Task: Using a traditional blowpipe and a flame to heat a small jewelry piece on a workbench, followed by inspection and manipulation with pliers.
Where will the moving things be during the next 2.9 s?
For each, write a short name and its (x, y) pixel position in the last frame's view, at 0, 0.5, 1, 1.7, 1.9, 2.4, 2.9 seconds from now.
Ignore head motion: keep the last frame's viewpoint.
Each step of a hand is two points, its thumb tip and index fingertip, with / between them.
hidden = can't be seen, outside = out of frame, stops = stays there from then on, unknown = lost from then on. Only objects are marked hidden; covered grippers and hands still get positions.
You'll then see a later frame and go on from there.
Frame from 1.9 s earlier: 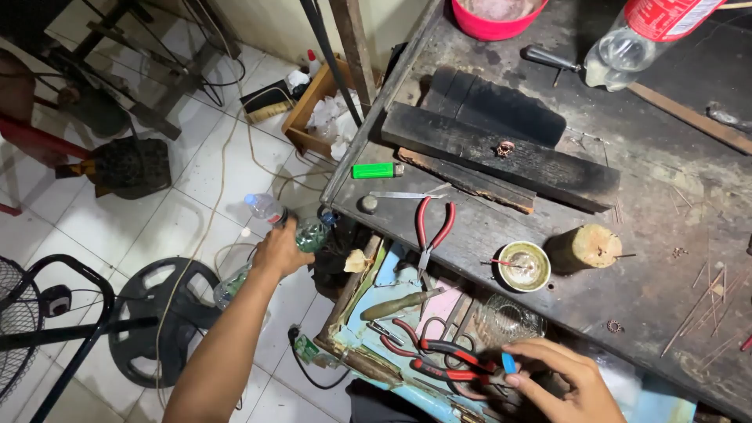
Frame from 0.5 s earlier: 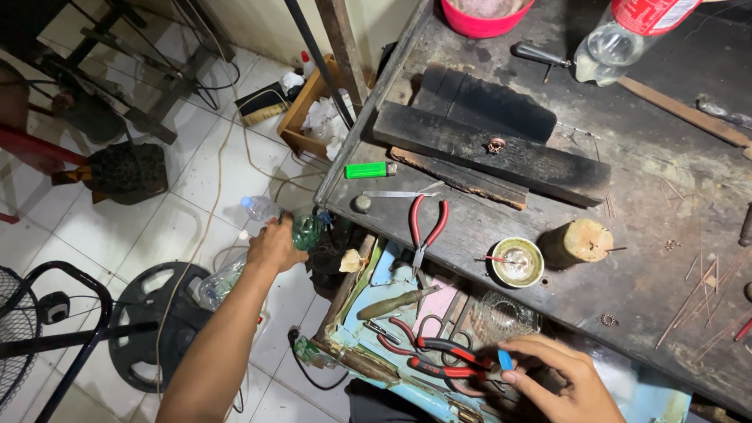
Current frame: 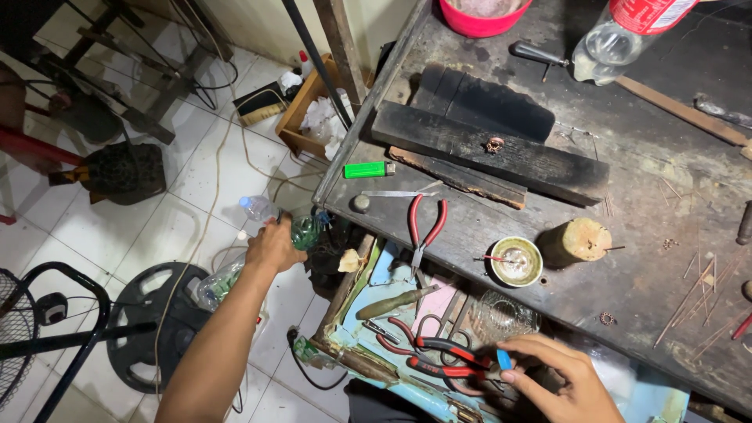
clear plastic bottle with green liquid: (271, 249) (271, 249) (270, 250) (270, 249) (270, 249) (270, 249) (293, 239)
blue bottle cap: (504, 360) (503, 360) (503, 361) (502, 360) (503, 360) (503, 360) (487, 354)

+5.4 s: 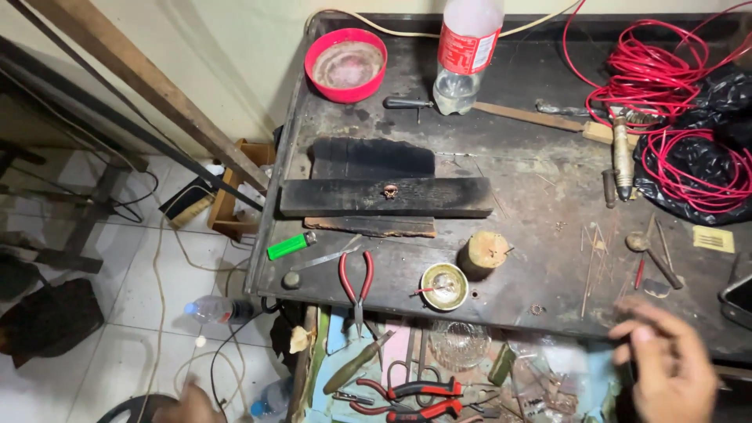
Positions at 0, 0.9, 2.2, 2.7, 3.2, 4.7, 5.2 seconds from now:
light blue workbench drawer: (452, 376) (452, 376) (433, 370) (444, 381) (455, 374) (471, 360) (465, 360)
black standing fan: (129, 412) (129, 412) (129, 412) (129, 412) (129, 412) outside outside
left hand: (175, 365)/(144, 382) (292, 287)/(290, 264) (272, 324)/(264, 326) (281, 303)/(279, 300) (281, 299)/(271, 292) outside outside
right hand: (642, 327)/(643, 310) (643, 329)/(648, 316) (495, 413)/(494, 408) outside outside (427, 396)/(433, 377) (429, 399)/(437, 378)

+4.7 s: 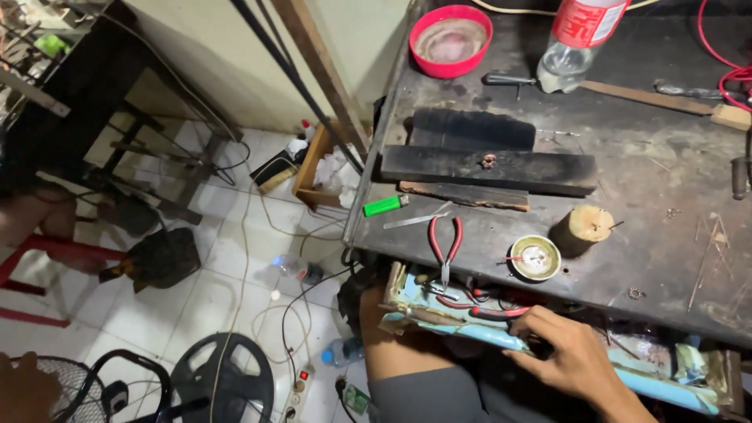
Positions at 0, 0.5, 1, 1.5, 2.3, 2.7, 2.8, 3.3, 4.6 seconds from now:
light blue workbench drawer: (546, 337) (547, 339) (542, 321) (547, 332) (553, 338) stops
metal blowpipe torch: hidden hidden (339, 173) (291, 149) (465, 249) (509, 270) (517, 274) (540, 282) (500, 249)
green lighter: (384, 206) (384, 206) (384, 206) (384, 206) (384, 206) (378, 209) (378, 205) (489, 250) (378, 211)
black standing fan: (106, 394) outside (230, 388) stops
left hand: (55, 380)/(52, 382) outside/(51, 420) (340, 178)/(341, 164) (299, 193)/(310, 204) (446, 296)/(462, 287) (384, 211)/(379, 196) (381, 212)/(379, 199) (488, 216)/(503, 258) (418, 236)/(403, 220)
right hand: (508, 351)/(516, 335) (510, 354)/(520, 336) (513, 343)/(523, 322) (518, 345)/(526, 328) (488, 335)/(470, 303) (513, 345)/(492, 329) (520, 349)/(498, 334) (519, 366)/(548, 314) (472, 323)/(507, 261)

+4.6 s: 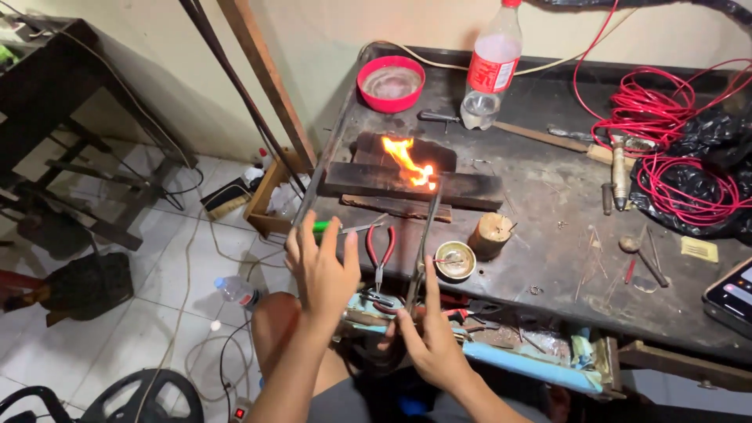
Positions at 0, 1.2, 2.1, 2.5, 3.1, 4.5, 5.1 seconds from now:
light blue workbench drawer: (476, 338) (474, 318) stops
metal blowpipe torch: (423, 247) (398, 210) (388, 214) stops
left hand: (354, 237)/(342, 224) (377, 266)/(380, 240) (371, 265)/(371, 238) (371, 265)/(371, 239) (368, 266)/(369, 240) stops
right hand: (399, 312)/(429, 257) (407, 341)/(404, 334) stops

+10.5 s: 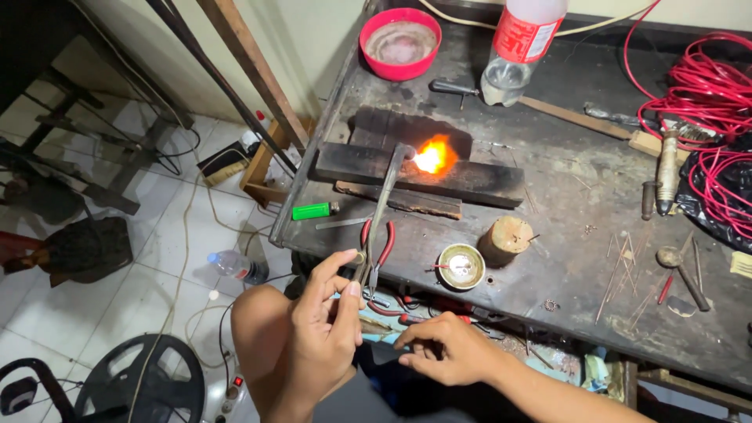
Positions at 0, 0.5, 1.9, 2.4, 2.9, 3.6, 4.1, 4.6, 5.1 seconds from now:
metal blowpipe torch: (377, 220) (376, 220) (377, 216) (377, 219) (373, 215) (364, 214) stops
left hand: (353, 286)/(355, 254) (353, 285)/(355, 252) (353, 289)/(353, 254) (352, 287)/(354, 255) (351, 285)/(353, 251) (343, 277)/(345, 246) (338, 275)/(339, 243) (336, 275)/(338, 243) (338, 281)/(339, 246)

